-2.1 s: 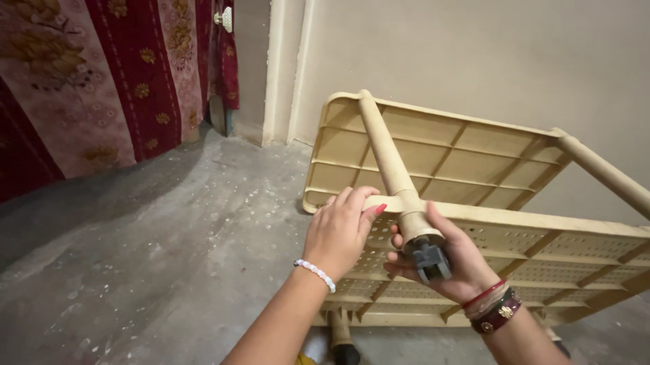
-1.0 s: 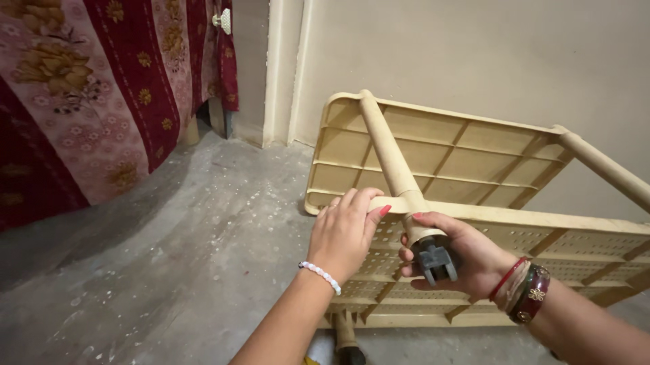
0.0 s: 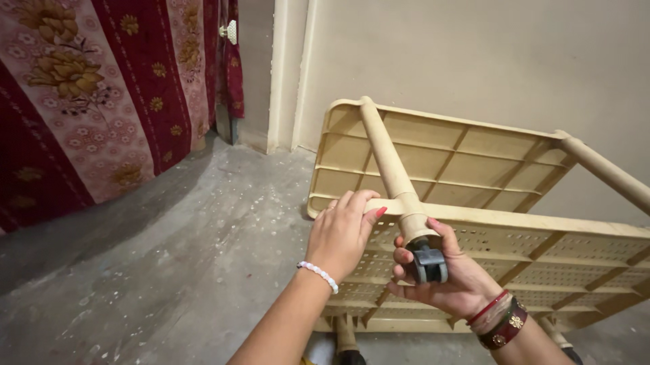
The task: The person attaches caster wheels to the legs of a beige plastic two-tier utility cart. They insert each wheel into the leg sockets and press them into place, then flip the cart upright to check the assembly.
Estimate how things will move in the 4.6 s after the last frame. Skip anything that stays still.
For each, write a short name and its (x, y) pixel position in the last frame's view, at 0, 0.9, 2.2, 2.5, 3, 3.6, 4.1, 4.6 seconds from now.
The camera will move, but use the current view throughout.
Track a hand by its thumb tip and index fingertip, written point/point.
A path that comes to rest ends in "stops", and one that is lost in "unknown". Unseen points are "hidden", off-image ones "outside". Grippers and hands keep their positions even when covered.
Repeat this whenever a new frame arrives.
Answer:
beige plastic two-tier cart: (479, 225) (482, 224) (479, 221) (480, 222) (478, 220) (462, 217) (456, 215) (464, 219)
left hand: (379, 209)/(374, 197) (380, 209)/(374, 196) (381, 210)/(374, 196) (382, 211)/(374, 195) (372, 207)/(372, 193) (352, 196)/(348, 182) (402, 186)/(394, 171) (562, 240)/(547, 212)
right hand: (430, 218)/(403, 244) (425, 218)/(401, 249) (405, 224)/(400, 228) (408, 214)/(401, 228) (523, 240)/(538, 207) (541, 236)/(548, 213) (545, 239)/(551, 213) outside

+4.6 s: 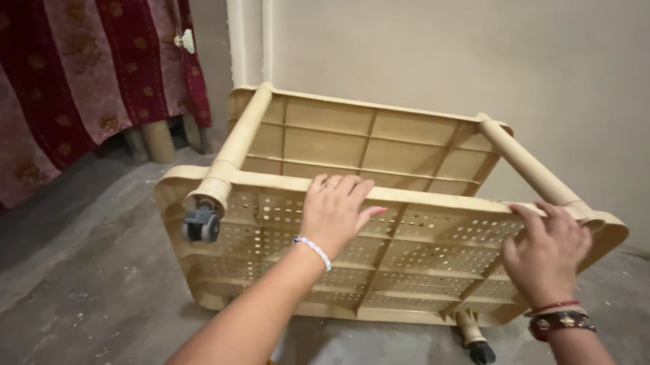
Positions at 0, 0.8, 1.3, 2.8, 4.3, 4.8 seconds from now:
beige plastic two-tier cart: (371, 203) (393, 206) (402, 208) (425, 212) stops
black caster wheel with beige stem: hidden hidden hidden hidden (399, 353) (427, 356)
left hand: (382, 207)/(370, 181) (374, 196)/(372, 180) (463, 212)/(442, 190) (464, 355)/(464, 351) (408, 337)/(388, 328) (427, 348)/(414, 330)
right hand: (504, 237)/(514, 206) (505, 247)/(538, 201) (577, 249)/(626, 211) outside/(479, 354) (497, 322)/(457, 323) (473, 330)/(450, 336)

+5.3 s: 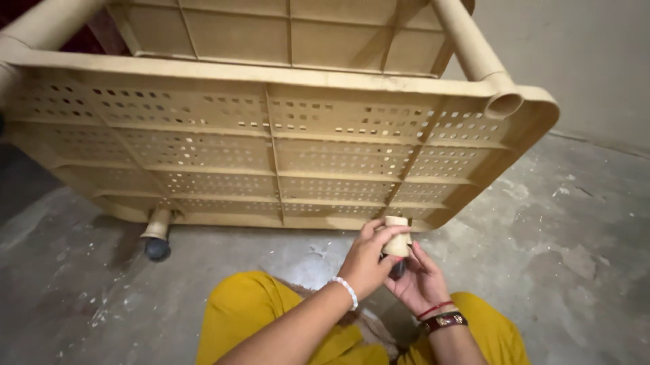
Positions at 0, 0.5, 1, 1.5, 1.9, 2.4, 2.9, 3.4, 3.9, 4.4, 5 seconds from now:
beige plastic two-tier cart: (276, 99) (276, 99) (276, 99) (269, 104) stops
black caster wheel with beige stem: (396, 248) (435, 230) (538, 187) (554, 139) (552, 137) (551, 131) (538, 128) (528, 142) (536, 136) (528, 139) (528, 139)
left hand: (396, 259)/(405, 226) (443, 215)/(430, 183) (515, 133)/(502, 95) (466, 93)/(434, 88) (474, 93)/(438, 91) (473, 93)/(437, 90) (471, 94)/(437, 90) stops
right hand: (417, 243)/(393, 238) (469, 232)/(428, 215) (544, 197)/(547, 177) (533, 139)/(575, 127) (521, 133)/(578, 128) (513, 130)/(578, 115) (513, 134)/(578, 105) (567, 130)/(491, 124) (573, 110)/(506, 118) (571, 120)/(502, 132) (562, 117)/(506, 105)

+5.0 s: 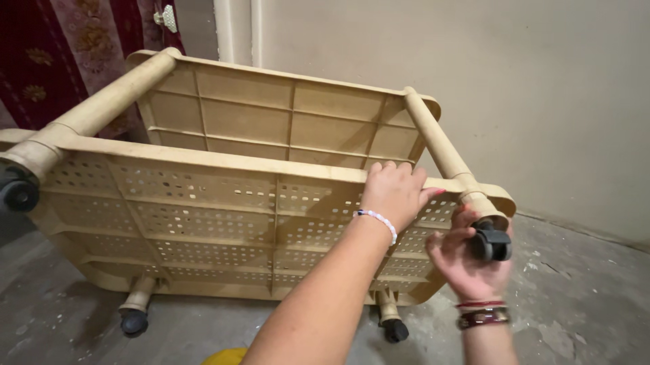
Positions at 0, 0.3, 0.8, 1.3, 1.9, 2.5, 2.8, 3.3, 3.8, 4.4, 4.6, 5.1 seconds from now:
black caster wheel with beige stem: (487, 231) (468, 232) (496, 238) (486, 239) (495, 226) (488, 221) (490, 222) (488, 230) stops
right hand: (511, 217)/(469, 203) (479, 215)/(454, 213) (519, 213)/(473, 218) (464, 243)/(510, 225) (467, 232)/(526, 217) (459, 224)/(508, 210) (525, 228)/(516, 210) (513, 209)/(461, 203) (494, 199)/(468, 208) (513, 219)/(458, 208) (508, 207)/(461, 207) (512, 209)/(469, 205)

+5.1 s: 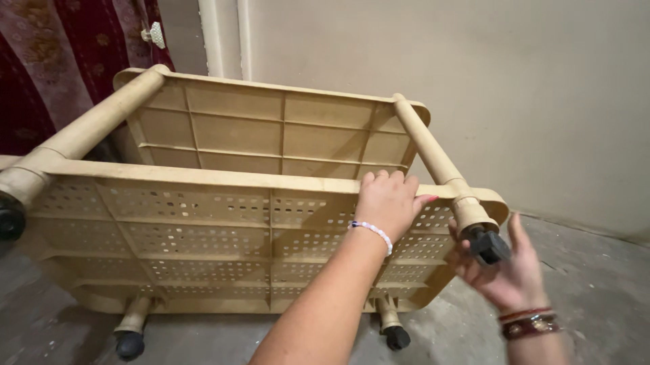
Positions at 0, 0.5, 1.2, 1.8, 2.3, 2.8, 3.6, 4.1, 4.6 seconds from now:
right hand: (503, 215)/(462, 211) (495, 215)/(458, 209) (465, 211)/(454, 220) (463, 202)/(461, 218) (514, 243)/(455, 237) (605, 305)/(581, 284) (534, 256)/(532, 247) (504, 251)/(502, 242) (454, 205)/(453, 227)

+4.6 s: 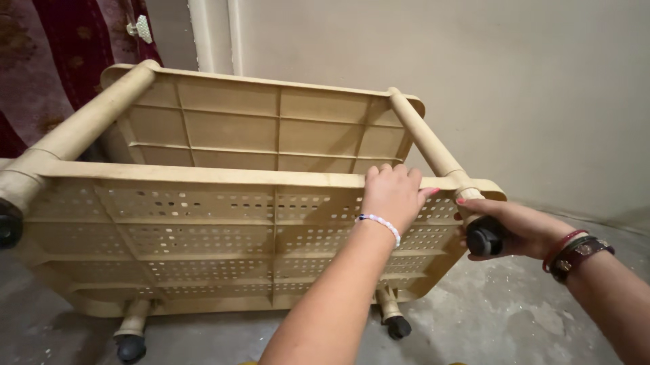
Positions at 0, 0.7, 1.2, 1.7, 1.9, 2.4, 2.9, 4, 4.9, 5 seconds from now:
right hand: (460, 196)/(458, 217) (449, 202)/(458, 217) (450, 198)/(454, 215) (460, 191)/(451, 207) (456, 193)/(455, 208) (466, 185)/(452, 205) (447, 198)/(455, 219) (463, 187)/(450, 201) (460, 191)/(454, 205) (461, 193)/(458, 205)

